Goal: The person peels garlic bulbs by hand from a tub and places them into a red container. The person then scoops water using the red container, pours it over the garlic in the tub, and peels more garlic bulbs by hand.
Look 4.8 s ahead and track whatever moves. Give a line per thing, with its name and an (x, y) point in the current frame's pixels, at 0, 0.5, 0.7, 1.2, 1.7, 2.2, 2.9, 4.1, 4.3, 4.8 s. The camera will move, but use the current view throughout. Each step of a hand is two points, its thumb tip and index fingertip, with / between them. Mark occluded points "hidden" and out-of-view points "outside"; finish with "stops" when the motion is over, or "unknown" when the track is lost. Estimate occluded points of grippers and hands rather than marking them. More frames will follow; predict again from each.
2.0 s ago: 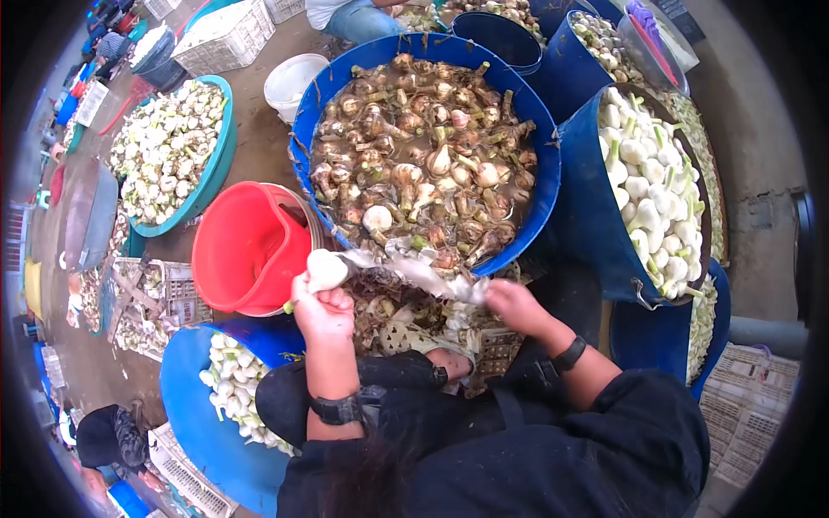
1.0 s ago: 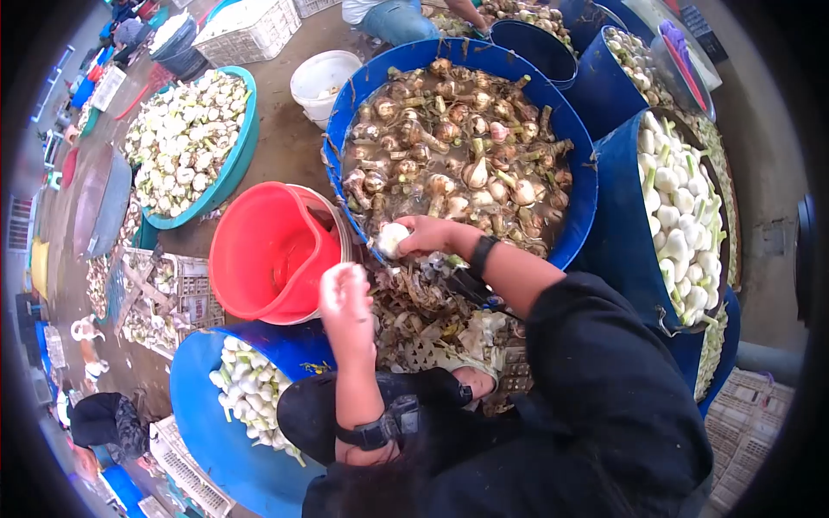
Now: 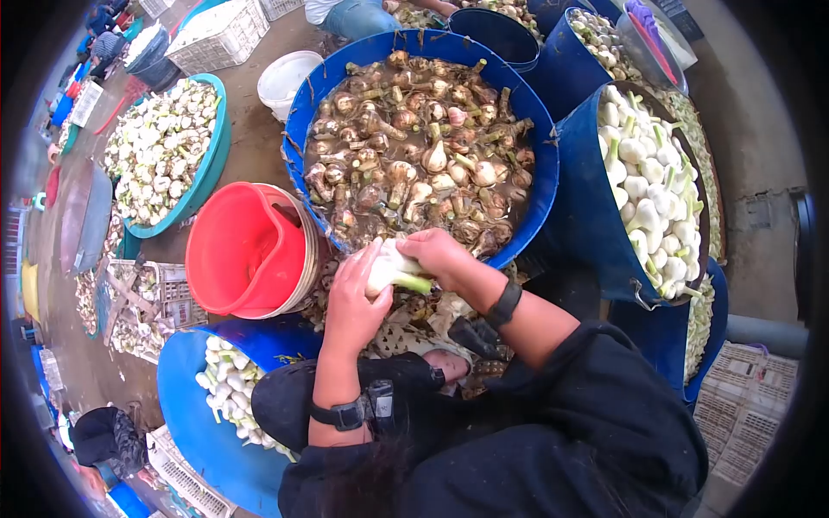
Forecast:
garlic bulb: (386, 267) (317, 262) (317, 273) (300, 290) hidden hidden hidden hidden hidden hidden
garlic bulb: (402, 172) (402, 172) (402, 172) (402, 172) (397, 172) (370, 268) (382, 271) hidden hidden hidden
garlic bulb: (418, 194) (418, 194) (418, 194) (418, 194) (418, 194) (418, 194) (418, 194) (355, 251) (364, 260) (385, 266)
left hand: (382, 279)/(378, 242) (290, 263)/(313, 251) (283, 267)/(297, 258) (273, 284)/(289, 274) (270, 271)/(294, 269) (358, 245)/(365, 242) (396, 270)/(391, 254) (351, 234)/(343, 227) (362, 242)/(359, 240) (398, 267)/(387, 239)
right hand: (397, 236)/(392, 251) (488, 273)/(472, 276) (439, 320)/(436, 292) (403, 324)/(395, 309) (387, 170)/(388, 186) (389, 283)/(401, 280) (419, 234)/(406, 239) (371, 247)/(369, 237) (387, 276)/(397, 269) (404, 251)/(404, 252)

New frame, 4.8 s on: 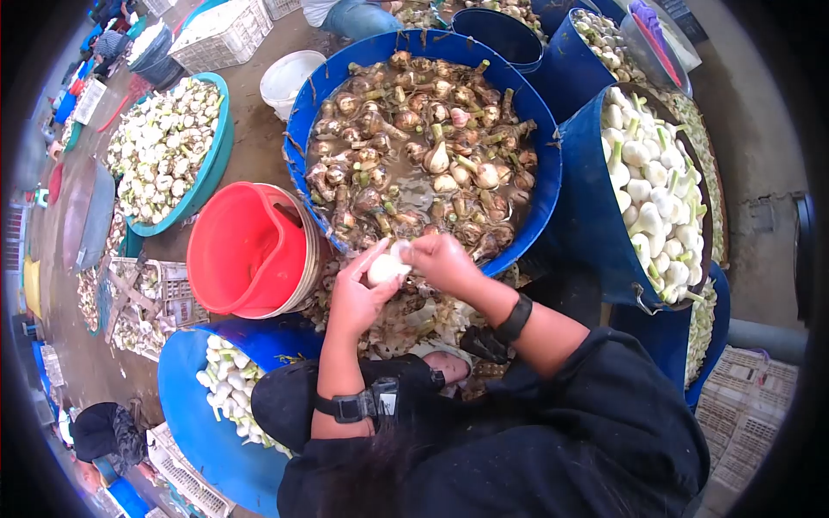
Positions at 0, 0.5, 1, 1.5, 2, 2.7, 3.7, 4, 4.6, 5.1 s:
garlic bulb: (386, 268) (363, 252) (288, 287) (313, 276) hidden hidden hidden hidden hidden hidden
garlic bulb: hidden hidden hidden hidden hidden (366, 267) (344, 249) (337, 258) (345, 265) hidden
left hand: (398, 270)/(387, 242) (337, 249)/(342, 239) (256, 293)/(268, 290) (282, 277)/(297, 278) (266, 273)/(277, 273) (355, 238)/(367, 252) (324, 249)/(332, 243) (313, 251)/(328, 253) (319, 252)/(337, 251) (334, 236)/(341, 234)
right hand: (404, 253)/(404, 254) (410, 290)/(399, 283) (404, 294)/(403, 283) (364, 275)/(365, 269) (401, 217)/(395, 211) (392, 275)/(399, 266) (424, 290)/(420, 299) (438, 312)/(429, 285) (381, 273)/(370, 264) (437, 233)/(446, 225)

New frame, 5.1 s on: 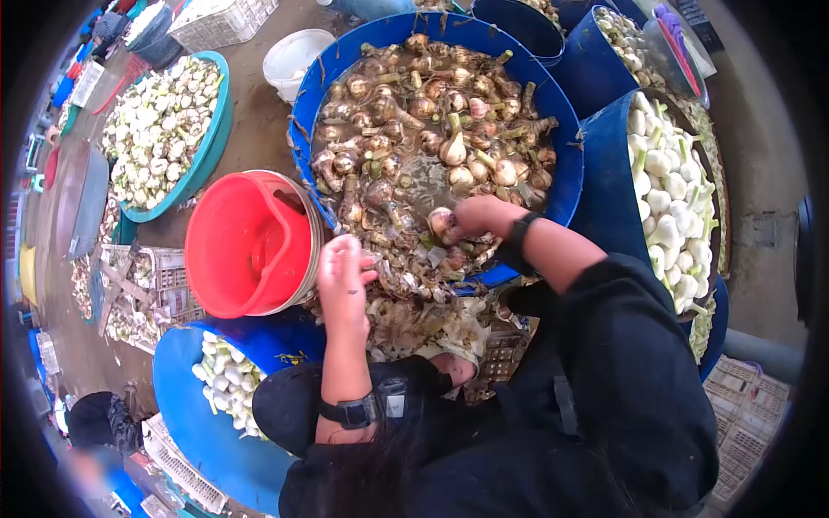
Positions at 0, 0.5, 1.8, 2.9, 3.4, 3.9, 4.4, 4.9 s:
garlic bulb: (442, 221) (389, 270) (368, 258) (338, 306) hidden hidden hidden hidden
garlic bulb: hidden hidden hidden hidden hidden (404, 217) (373, 261) (387, 266)
left hand: (347, 237)/(354, 233) (400, 256)/(394, 243) (331, 253)/(352, 241) (296, 278)/(318, 269) (243, 297)/(293, 256) (393, 246)/(388, 242) (387, 245)/(380, 239) (378, 249)/(391, 241)
right hand: (453, 232)/(462, 223) (423, 281)/(433, 278) (452, 312)/(439, 308) (478, 244)/(463, 248) (452, 212)/(455, 196) (404, 232)/(409, 209) (403, 280)/(413, 277) (412, 280)/(418, 276)

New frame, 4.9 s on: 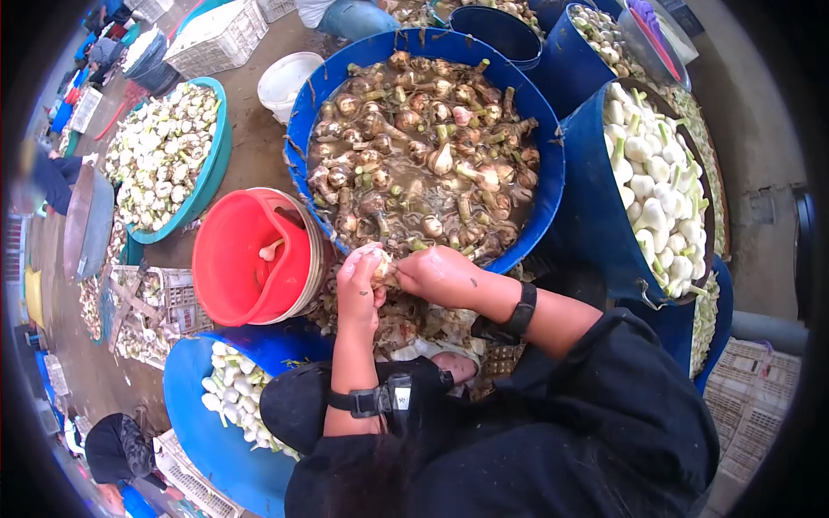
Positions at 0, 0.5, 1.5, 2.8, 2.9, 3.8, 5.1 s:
garlic bulb: (378, 265) (399, 273) (416, 275) hidden hidden hidden hidden
garlic bulb: (431, 225) (431, 225) hidden hidden (428, 239) (396, 273) (380, 263)
left hand: (369, 250)/(381, 242) (410, 277)/(391, 240) (395, 262)/(399, 256) (317, 266)/(325, 262) (379, 252)/(366, 244) (372, 254)/(402, 256) (372, 264)/(364, 267)
right hand: (402, 276)/(409, 274) (411, 255)/(414, 257) (466, 215)/(445, 209) (425, 249)/(425, 236) (402, 226)/(411, 236) (409, 262)/(412, 279) (393, 265)/(404, 271)

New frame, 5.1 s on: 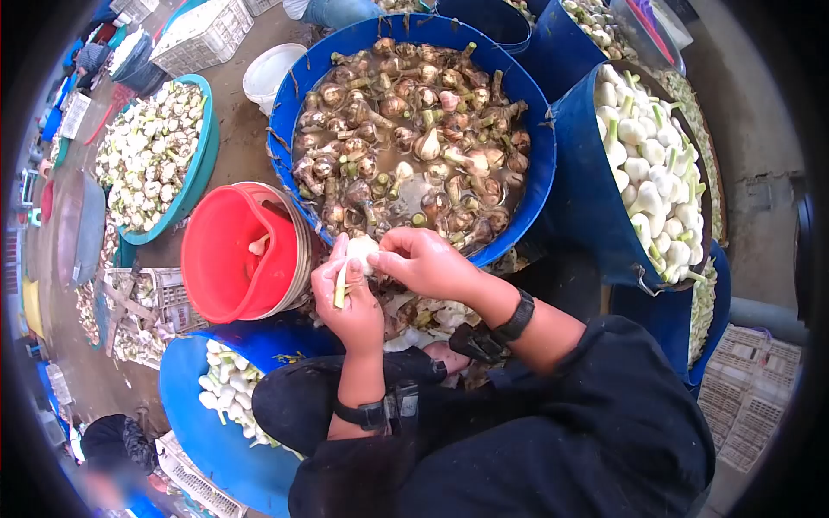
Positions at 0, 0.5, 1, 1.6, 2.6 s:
garlic bulb: (361, 254) (334, 262) (356, 262) hidden hidden
left hand: (353, 255)/(345, 258) (306, 255)/(319, 255) (327, 251)/(338, 250) (353, 277)/(350, 259) (345, 243)/(349, 227)
right hand: (376, 255)/(388, 261) (427, 309)/(444, 306) (376, 261)/(373, 244) (393, 163)/(391, 172) (378, 248)/(387, 265)

